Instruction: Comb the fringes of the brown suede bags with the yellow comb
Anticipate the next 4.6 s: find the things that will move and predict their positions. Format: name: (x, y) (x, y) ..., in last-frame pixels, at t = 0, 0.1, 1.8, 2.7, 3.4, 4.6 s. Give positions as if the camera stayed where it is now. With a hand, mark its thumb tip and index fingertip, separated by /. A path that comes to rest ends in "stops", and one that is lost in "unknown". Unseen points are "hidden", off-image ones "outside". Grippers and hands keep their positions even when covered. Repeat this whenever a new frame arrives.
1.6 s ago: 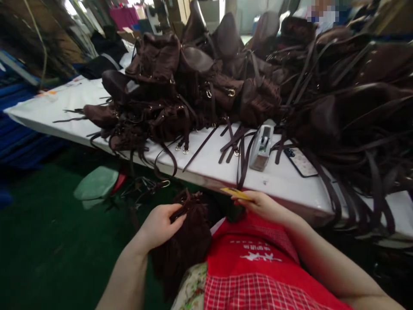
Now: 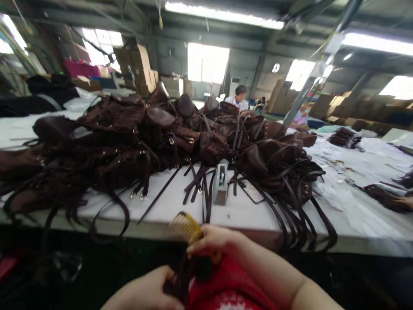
yellow wide-tooth comb: (188, 229) (198, 214) (181, 244) (189, 259) (192, 255) (202, 254)
brown suede fringed bag: hidden outside hidden (184, 307) (185, 304) (178, 294)
right hand: (191, 247)/(192, 250) (192, 232)/(194, 237) (183, 259)/(181, 256) (200, 258)/(200, 260) (199, 257)/(202, 256) (212, 260)/(208, 255)

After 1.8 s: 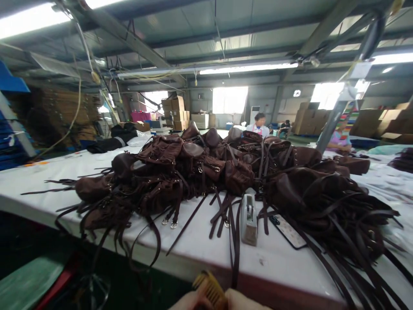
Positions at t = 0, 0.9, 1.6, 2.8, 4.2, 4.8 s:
yellow wide-tooth comb: (210, 290) outside (221, 309) outside outside (219, 294)
left hand: (208, 281)/(211, 305) outside outside outside outside outside
right hand: outside/(210, 307) outside outside outside outside outside

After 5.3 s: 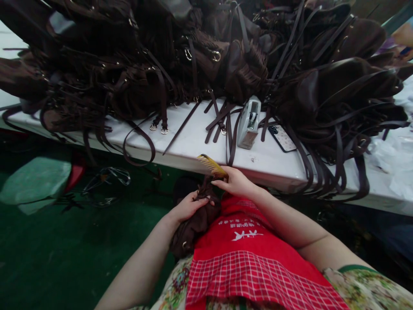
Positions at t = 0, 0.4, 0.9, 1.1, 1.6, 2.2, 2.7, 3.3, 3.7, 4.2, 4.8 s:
yellow wide-tooth comb: (213, 167) (199, 199) (199, 184) (206, 178) (207, 171) (190, 194) (185, 229) (205, 166) (203, 166) (196, 196) (199, 204)
brown suede fringed bag: (195, 220) (190, 226) (192, 223) (196, 220) (152, 204) (175, 211) (176, 224) (188, 233) (193, 230) (199, 229) (195, 230)
left hand: (211, 199)/(213, 203) (207, 206)/(210, 203) (212, 204)/(215, 214) (222, 220)/(224, 219) (115, 185)/(135, 172) (136, 188)/(151, 172) (134, 186)/(134, 171) (209, 209)/(209, 204) (201, 200)/(203, 211) (227, 220)/(228, 231) (210, 213)/(212, 213)
right hand: (216, 184)/(213, 178) (209, 204)/(212, 202) (209, 188)/(211, 187) (209, 183)/(213, 184) (206, 188)/(203, 185) (194, 216)/(188, 198) (197, 240)/(197, 233) (204, 186)/(205, 187) (211, 171)/(210, 178) (209, 197)/(209, 195) (214, 208)/(214, 207)

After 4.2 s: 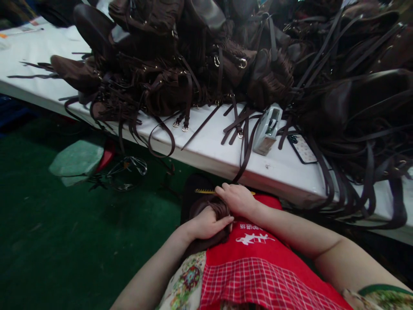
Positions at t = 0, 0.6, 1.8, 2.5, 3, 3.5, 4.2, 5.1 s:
yellow wide-tooth comb: (207, 192) (209, 200) (230, 167) (196, 195) (198, 188) (214, 170) (213, 186) (219, 172)
brown suede fringed bag: (208, 222) (204, 223) (195, 209) (192, 208) (191, 208) (196, 211) (204, 217) (210, 223)
left hand: (235, 219)/(235, 230) (220, 209)/(221, 210) (187, 172)/(189, 185) unknown
right hand: (219, 195)/(219, 193) (223, 206)/(223, 206) (222, 191)/(218, 181) (201, 218)/(196, 197) (205, 208)/(201, 203) (214, 193)/(209, 186) (217, 204)/(209, 193) (224, 191)/(222, 183)

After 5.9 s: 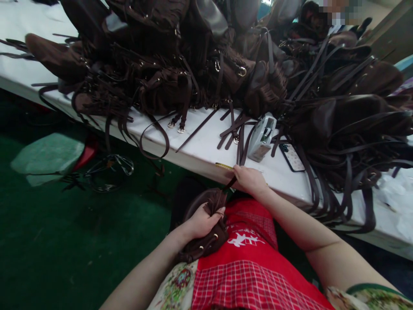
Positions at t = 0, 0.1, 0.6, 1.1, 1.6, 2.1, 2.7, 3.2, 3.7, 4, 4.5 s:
yellow wide-tooth comb: (226, 167) (223, 169) (219, 193) (227, 179) (223, 185) (189, 189) (224, 180) (328, 148) hidden outside outside
brown suede fringed bag: (204, 227) (202, 227) (202, 229) (190, 215) (153, 188) (178, 193) (162, 183) (227, 180) outside outside outside
left hand: (223, 208)/(227, 204) (220, 205)/(222, 199) (219, 208)/(223, 204) (195, 187)/(197, 194) (110, 172)/(116, 171) (145, 173)/(152, 170) (128, 169)/(138, 166) unknown
right hand: (233, 176)/(235, 177) (231, 176)/(234, 178) (231, 196)/(231, 196) (233, 188)/(235, 190) (225, 196)/(224, 196) (202, 194)/(204, 193) (224, 193)/(223, 183) unknown

